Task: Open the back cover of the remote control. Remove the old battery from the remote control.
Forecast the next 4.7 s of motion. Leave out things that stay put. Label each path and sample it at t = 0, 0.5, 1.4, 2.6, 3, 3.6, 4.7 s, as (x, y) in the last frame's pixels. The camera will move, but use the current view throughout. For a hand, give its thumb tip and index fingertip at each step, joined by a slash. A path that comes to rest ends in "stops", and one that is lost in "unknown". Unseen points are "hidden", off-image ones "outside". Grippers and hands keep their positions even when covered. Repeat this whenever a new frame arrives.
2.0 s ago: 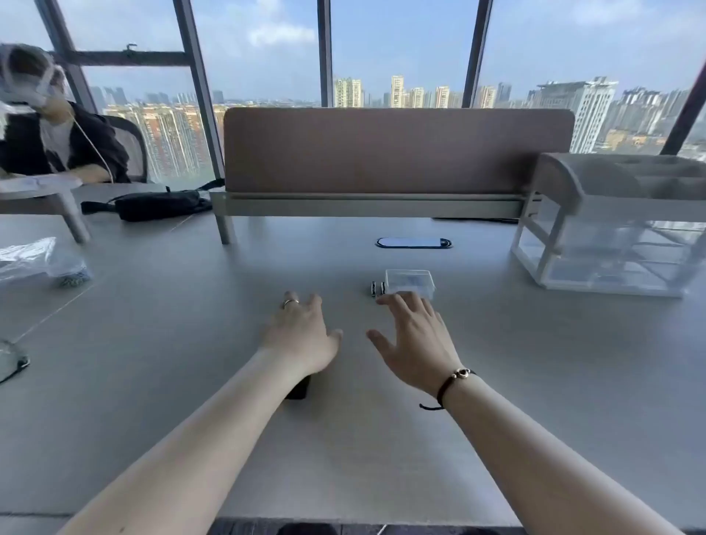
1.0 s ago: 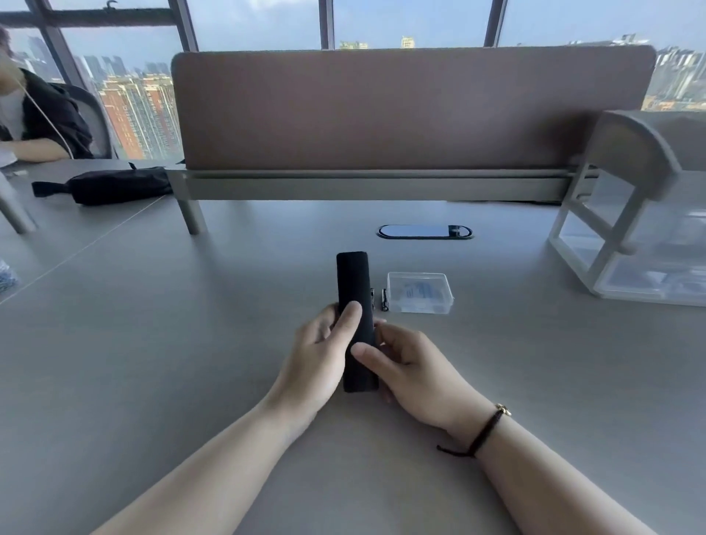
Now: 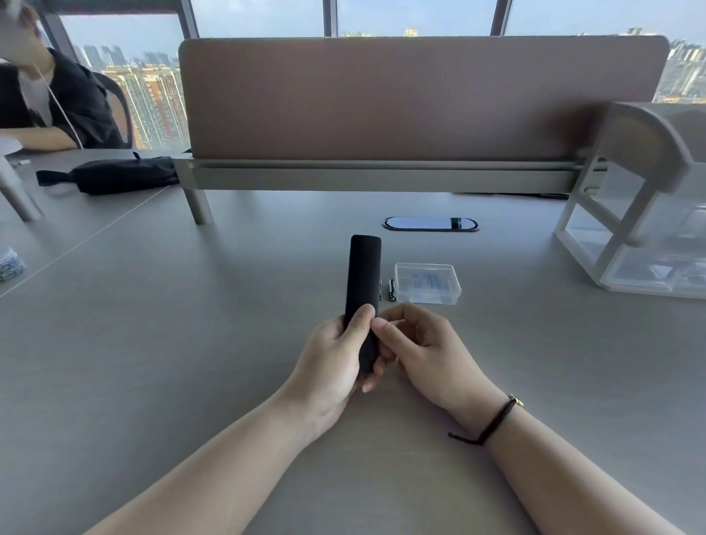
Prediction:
black remote control: (363, 302) (360, 302) (346, 289) (344, 294) (368, 313) (355, 312) (357, 313)
black battery cover: (365, 349) (366, 350) (355, 337) (270, 377) stops
black and gold battery: hidden hidden hidden (354, 335) (360, 362) (357, 350) (358, 353)
black and gold battery: hidden hidden hidden (346, 333) (347, 337) (348, 344) (351, 346)
left hand: (370, 307)/(386, 336) (369, 313)/(386, 326) (362, 305)/(377, 287) (361, 307)/(375, 304) (374, 311)/(389, 331) (336, 284)/(387, 321) (349, 291)/(382, 331)
right hand: (375, 320)/(375, 334) (373, 322)/(370, 323) (368, 339)/(375, 326) (397, 327)/(392, 320) (386, 333)/(387, 334) (362, 362)/(361, 348) (361, 369)/(359, 339)

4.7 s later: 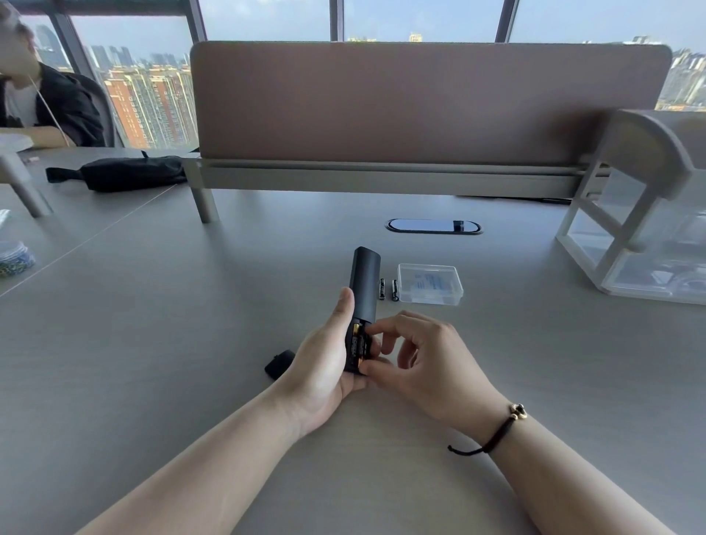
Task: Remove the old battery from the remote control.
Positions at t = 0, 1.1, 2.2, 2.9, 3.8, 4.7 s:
black remote control: (362, 310) (362, 311) (360, 297) (331, 292) (370, 295) (373, 303)
black and gold battery: (364, 345) (367, 345) (379, 342) (388, 377) stops
left hand: (354, 288)/(385, 329) (358, 304)/(375, 325) (369, 315)/(380, 308) (329, 287)/(350, 299) (361, 294)/(386, 331) (371, 310)/(385, 337)
right hand: (364, 366)/(363, 336) (379, 363)/(385, 369) (371, 353)/(376, 338) (371, 361)/(371, 337) (363, 353)/(366, 323) (365, 347)/(373, 337)

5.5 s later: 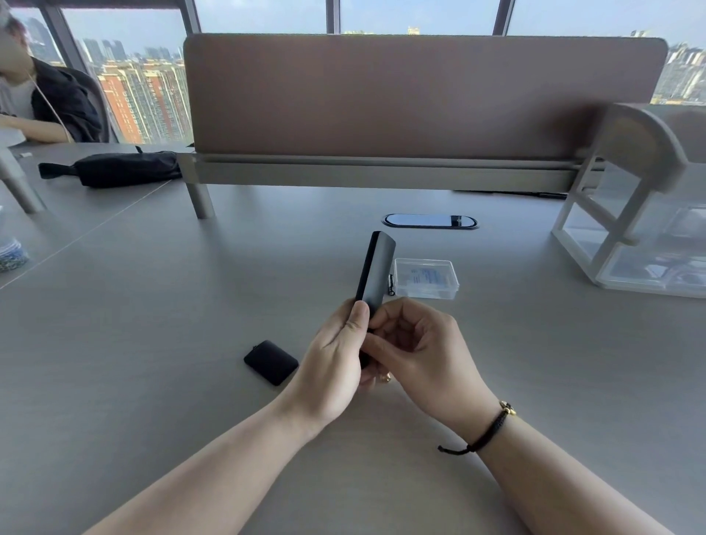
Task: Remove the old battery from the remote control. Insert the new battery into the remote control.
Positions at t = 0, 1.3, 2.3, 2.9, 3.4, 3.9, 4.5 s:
black remote control: (372, 297) (341, 295) (340, 297) (316, 278) (318, 279) (322, 281) (328, 285)
black and gold battery: (385, 376) (385, 376) (362, 369) (361, 375) stops
black and gold battery: hidden (382, 354) (370, 367) (368, 377) stops
dark blue and silver battery: (377, 283) (377, 283) (377, 283) (377, 283) (376, 281) (393, 330) (401, 340)
dark blue and silver battery: (390, 285) (390, 285) (390, 285) (390, 285) (384, 282) (402, 306) (427, 340)
left hand: (366, 302)/(378, 337) (347, 301)/(353, 322) (343, 295)/(354, 317) (301, 266)/(340, 276) (293, 263)/(345, 276) (294, 267)/(347, 277) (302, 268)/(352, 282)
right hand: (360, 332)/(374, 334) (374, 375)/(374, 327) (364, 395)/(356, 351) (369, 305)/(359, 286) (365, 296)/(371, 290) (401, 335)/(394, 332) (411, 341)/(399, 328)

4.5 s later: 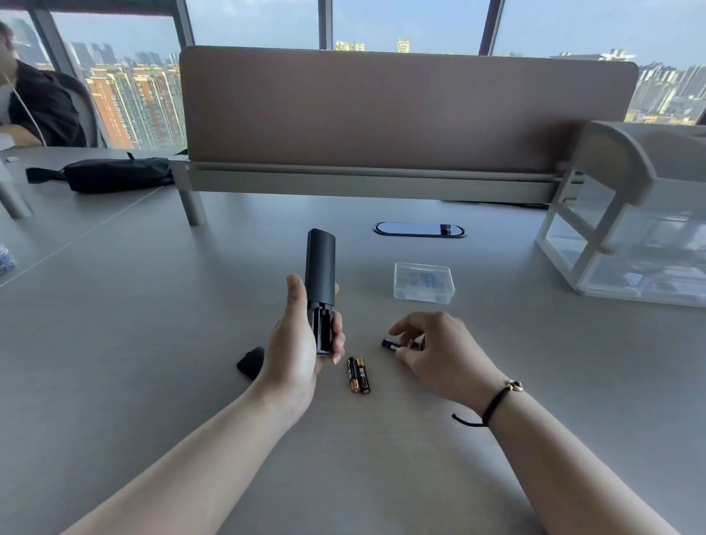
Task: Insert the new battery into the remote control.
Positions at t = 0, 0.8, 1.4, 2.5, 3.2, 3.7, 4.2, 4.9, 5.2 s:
black remote control: (321, 292) (329, 292) (350, 295) (344, 296) (351, 301) (344, 295) stops
dark blue and silver battery: (392, 345) (387, 320) (370, 322) (344, 329) (350, 336) (345, 326) stops
dark blue and silver battery: (417, 345) hidden hidden (380, 314) (399, 307) (397, 299) (390, 312) (367, 314) (373, 312)
left hand: (296, 276)/(344, 289) (318, 280)/(355, 289) (339, 288)/(381, 291) (346, 290)/(374, 304) (359, 310)/(380, 305) (363, 336)/(377, 302) (365, 326)/(380, 299) (356, 311)/(377, 308) (353, 305)/(376, 303)
right hand: (401, 347)/(389, 334) (384, 318)/(387, 304) (364, 324)/(384, 312) (361, 333)/(369, 271) (386, 310)/(386, 302) (391, 304)/(389, 294) (391, 298)/(403, 300) (381, 304)/(384, 302) (393, 298)/(395, 310)

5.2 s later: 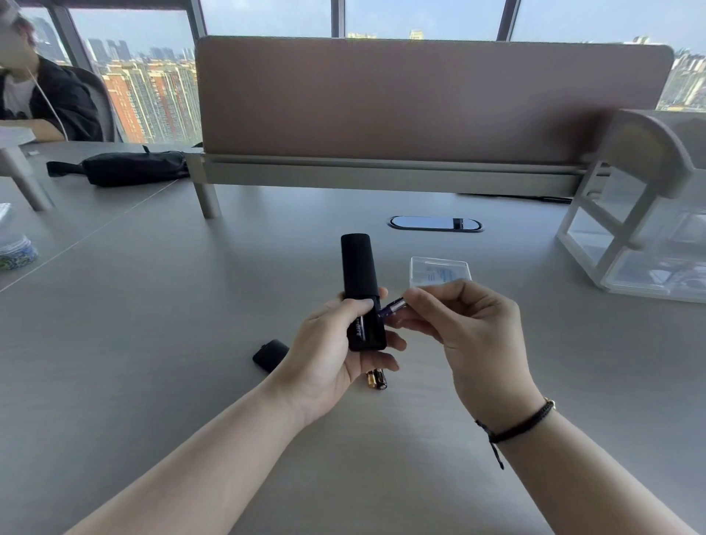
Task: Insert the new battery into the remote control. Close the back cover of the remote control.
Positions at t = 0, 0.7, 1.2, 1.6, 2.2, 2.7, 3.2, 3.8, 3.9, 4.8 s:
black remote control: (362, 291) (366, 293) (365, 292) (358, 284) (353, 290) (354, 287) (356, 284) (320, 264) (294, 261) (263, 239)
black battery cover: (271, 356) (271, 356) (271, 356) (271, 356) (271, 356) (271, 356) (271, 356) hidden hidden (288, 360)
dark blue and silver battery: (361, 324) (367, 321) (365, 321) (370, 327) (363, 332) (361, 329) (361, 327) (328, 291) (307, 284) (279, 261)
dark blue and silver battery: (393, 307) (413, 310) (402, 316) (389, 317) (374, 331) (372, 327) (371, 325) (338, 289) (316, 280) (288, 257)
left hand: (370, 299)/(394, 297) (394, 309)/(395, 300) (410, 326)/(391, 300) (376, 295)/(388, 283) (370, 306)/(384, 297) (366, 297)/(385, 300) (367, 295)/(388, 300) (354, 291)/(355, 265) (335, 282)/(328, 258) (301, 259)/(301, 236)
right hand: (413, 292)/(415, 304) (419, 297)/(419, 295) (404, 307)/(401, 297) (389, 325)/(393, 310) (371, 351)/(361, 325) (368, 348)/(385, 343) (368, 349)/(394, 328) (377, 324)/(398, 305) (374, 331)/(390, 318) (294, 370)/(299, 354)

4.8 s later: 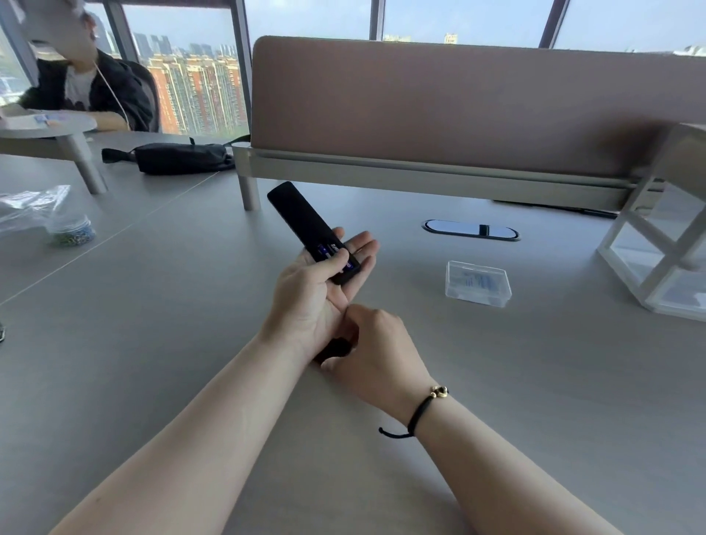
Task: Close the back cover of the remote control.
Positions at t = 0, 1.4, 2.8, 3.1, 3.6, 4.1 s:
black remote control: (314, 233) (373, 283) (414, 277) (414, 278) (407, 280) (401, 280)
black battery cover: (333, 351) (427, 332) (427, 322) (424, 321) (417, 320) (404, 322)
dark blue and silver battery: (328, 255) (389, 322) hidden hidden hidden hidden
dark blue and silver battery: (336, 252) (398, 320) hidden hidden hidden hidden
left hand: (348, 255)/(350, 233) (395, 316)/(402, 288) (429, 320)/(441, 301) (424, 313)/(438, 300) (419, 311)/(431, 293) (408, 284)/(425, 295)
right hand: (335, 361)/(341, 346) (426, 325)/(424, 328) (427, 318)/(444, 318) (429, 316)/(443, 318) (420, 322)/(431, 313) (412, 332)/(436, 315)

